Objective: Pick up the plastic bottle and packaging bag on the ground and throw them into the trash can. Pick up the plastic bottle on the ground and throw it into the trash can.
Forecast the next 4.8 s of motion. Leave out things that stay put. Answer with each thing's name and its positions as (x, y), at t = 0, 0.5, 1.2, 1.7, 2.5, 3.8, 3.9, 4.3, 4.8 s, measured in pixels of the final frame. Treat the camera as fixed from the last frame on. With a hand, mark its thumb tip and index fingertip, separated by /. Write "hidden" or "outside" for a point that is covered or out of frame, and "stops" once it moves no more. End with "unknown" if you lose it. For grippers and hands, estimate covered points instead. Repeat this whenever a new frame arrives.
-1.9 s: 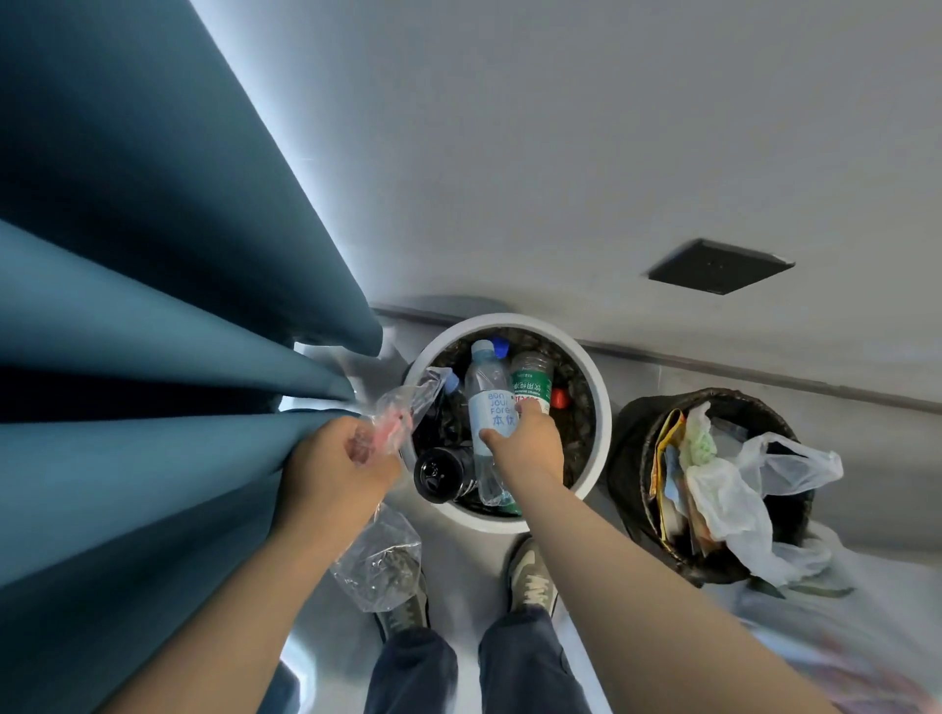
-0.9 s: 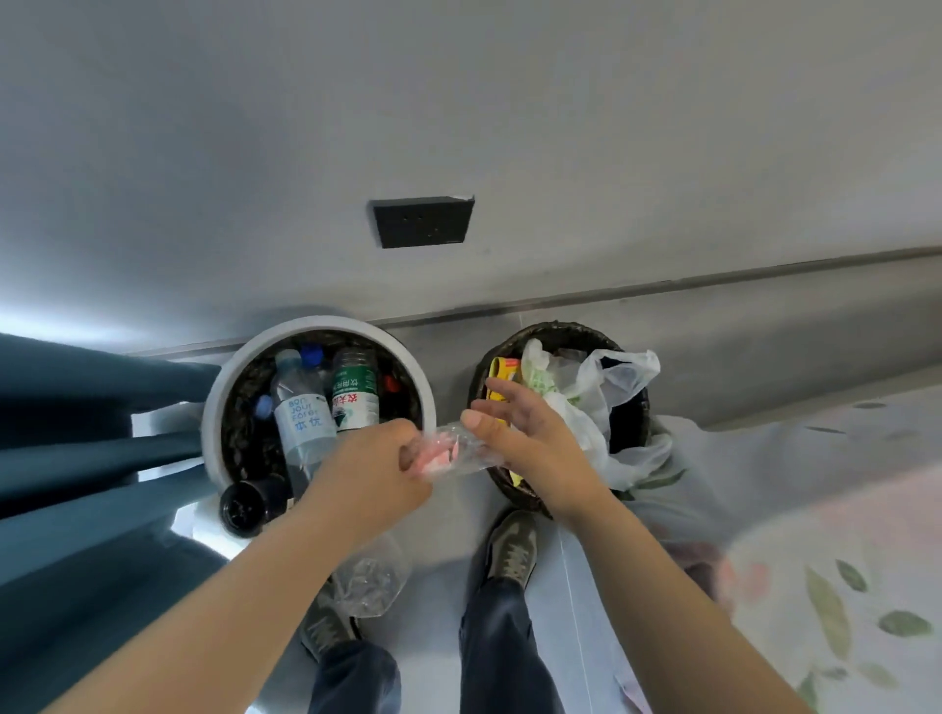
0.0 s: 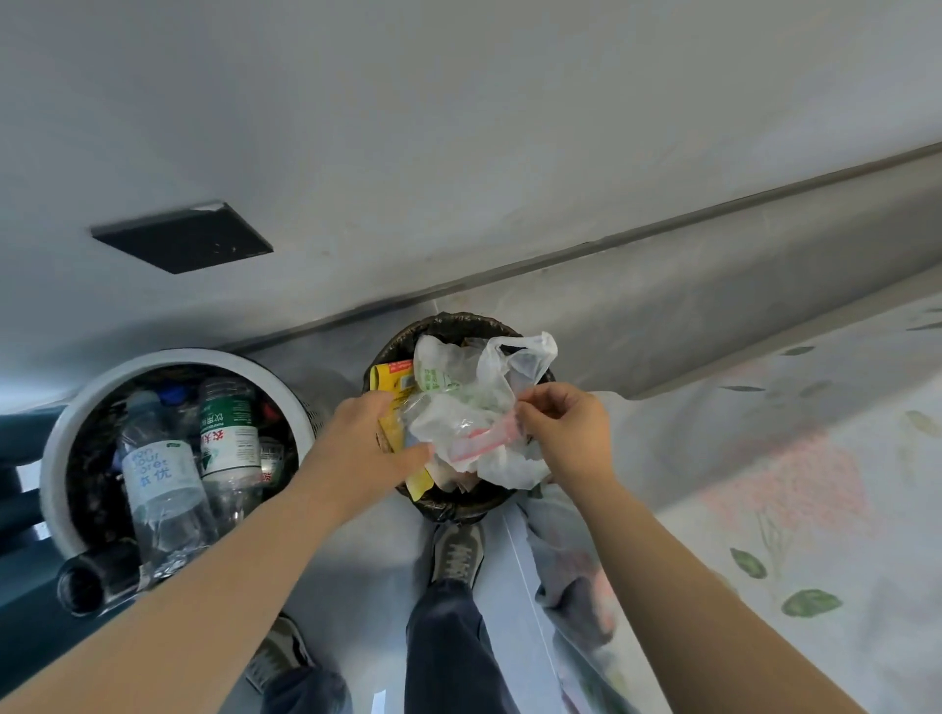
clear plastic packaging bag with pink strip: (468, 427) (485, 380) (476, 400) (462, 393) hidden hidden hidden hidden hidden
left hand: (438, 443)/(412, 404) (394, 460)/(388, 441) (393, 467)/(389, 447) (357, 501)/(354, 465) unknown
right hand: (524, 411)/(516, 406) (550, 386)/(554, 382) (536, 446)/(524, 430) (516, 474)/(506, 448) unknown

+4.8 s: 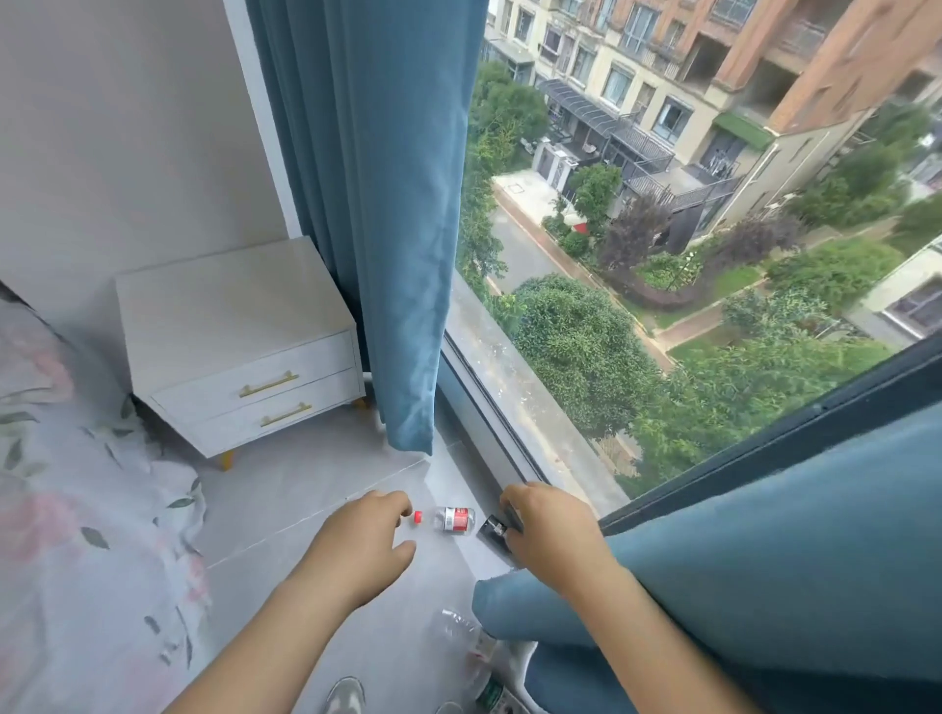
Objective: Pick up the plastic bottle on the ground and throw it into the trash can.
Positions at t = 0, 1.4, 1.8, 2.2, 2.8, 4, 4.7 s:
clear bottle with red cap and red label: (449, 520) (450, 522) (448, 529) (449, 520) (437, 437) hidden hidden
dark translucent bottle with black cap: (500, 536) (502, 538) (501, 539) (496, 536) (502, 457) hidden hidden
left hand: (415, 529)/(416, 501) (454, 526)/(454, 509) (444, 537)/(449, 514) (453, 531)/(450, 513) (446, 454)/(436, 433) unknown
right hand: (521, 520)/(505, 504) (502, 546)/(504, 531) (497, 547)/(504, 529) (486, 536)/(499, 524) (486, 458)/(504, 451) unknown

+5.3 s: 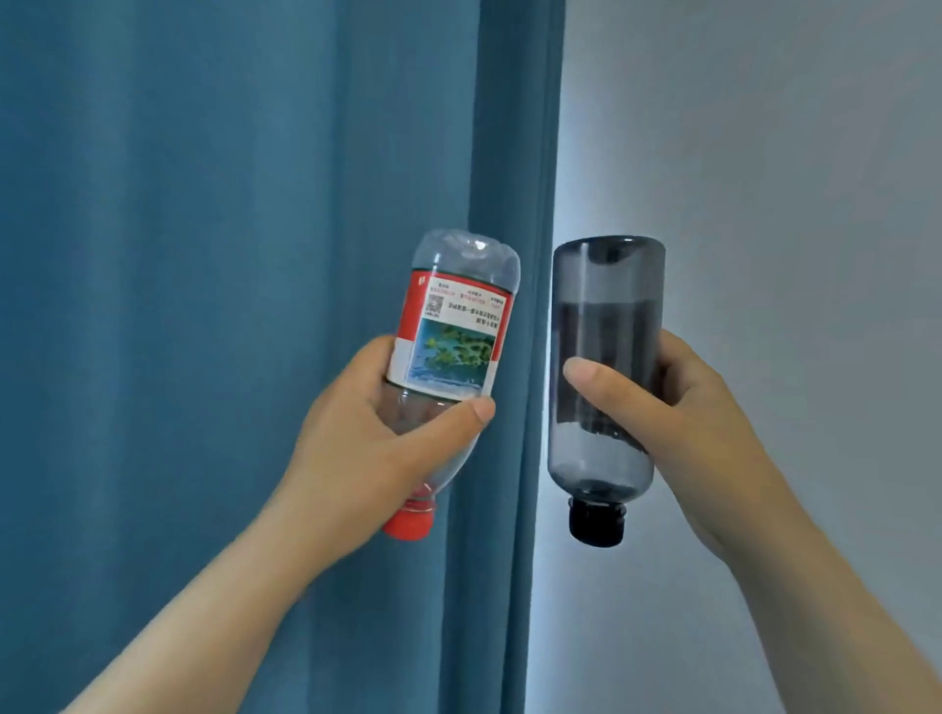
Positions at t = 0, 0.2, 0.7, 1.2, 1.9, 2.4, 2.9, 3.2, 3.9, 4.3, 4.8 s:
clear bottle with red cap and red label: (442, 380) (561, 394) (597, 439) (577, 530) (572, 673) outside outside outside outside stops
dark translucent bottle with black cap: (605, 383) (722, 405) (687, 454) (639, 540) (633, 671) outside outside outside outside stops
left hand: (481, 409)/(462, 364) (613, 416)/(582, 371) (613, 447)/(601, 416) (592, 533)/(578, 509) (592, 680)/(572, 657) outside outside outside outside outside outside
right hand: (562, 365)/(577, 325) (691, 391)/(691, 355) (661, 444)/(682, 421) (620, 540)/(643, 518) (624, 685)/(636, 660) outside outside outside outside outside outside

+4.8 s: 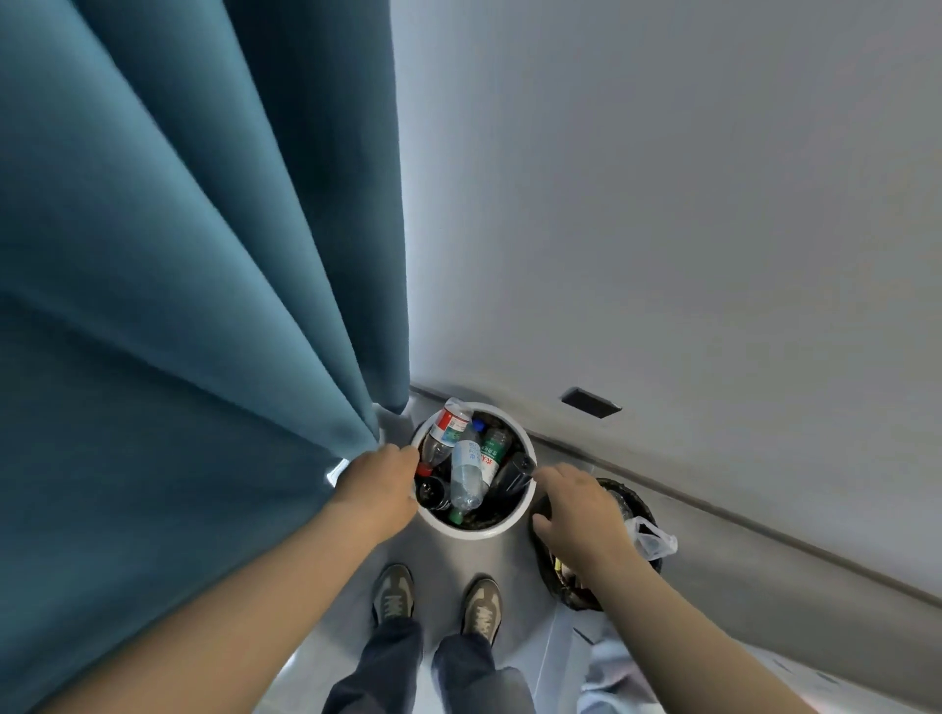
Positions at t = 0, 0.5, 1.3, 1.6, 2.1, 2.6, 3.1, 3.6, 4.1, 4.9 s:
left hand: (409, 486)/(404, 476) (318, 562)/(290, 551) outside unknown
right hand: (539, 510)/(533, 480) (537, 506)/(498, 458) outside outside unknown

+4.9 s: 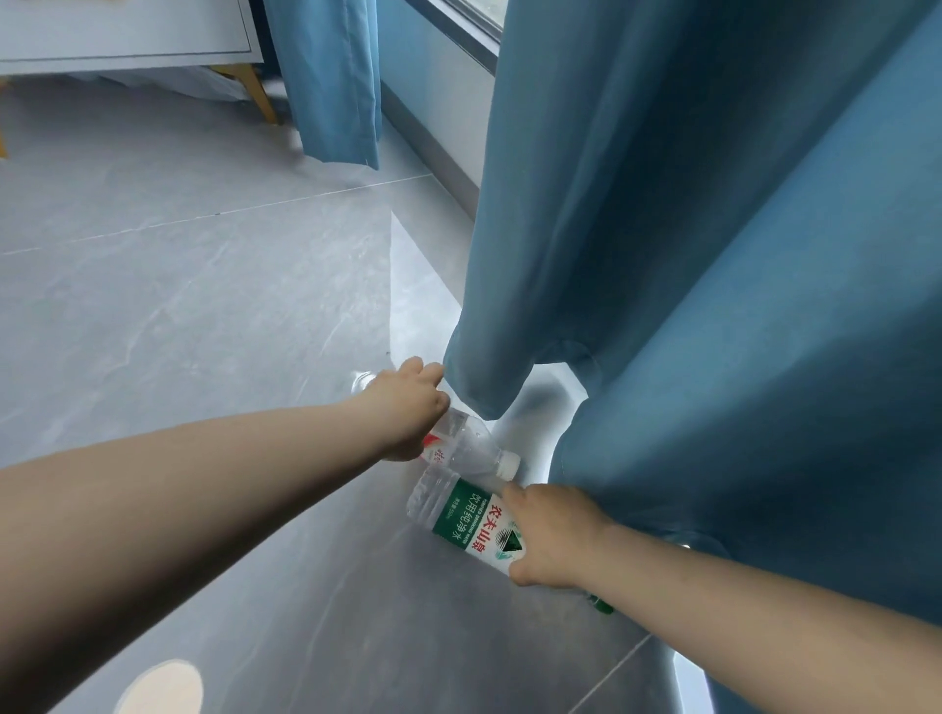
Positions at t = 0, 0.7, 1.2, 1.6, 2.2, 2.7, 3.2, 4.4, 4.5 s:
clear bottle with white cap and white-red label: (439, 425) (431, 423) (471, 381) (618, 256) outside hidden hidden hidden hidden
clear bottle with green cap and green-white label: (500, 536) (532, 520) (639, 493) (771, 429) outside hidden hidden hidden hidden
left hand: (437, 433)/(437, 400) (436, 444)/(397, 422) (490, 411)/(434, 375) (643, 324)/(582, 231) outside unknown
right hand: (512, 554)/(509, 496) (520, 554)/(544, 497) (648, 531)/(671, 466) (792, 482)/(789, 375) outside unknown

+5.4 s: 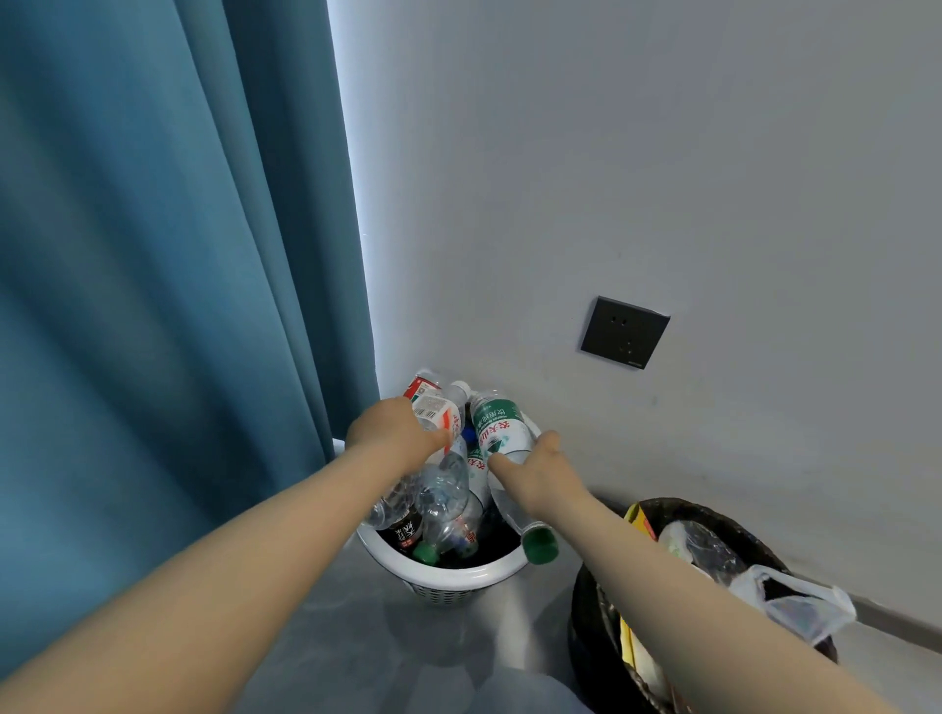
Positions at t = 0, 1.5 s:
clear bottle with white cap and white-red label: (433, 420) (415, 445)
clear bottle with green cap and green-white label: (509, 464) (486, 469)
left hand: (451, 427)/(414, 418) (432, 402)/(409, 389)
right hand: (489, 454)/(534, 442) (502, 488)/(536, 457)

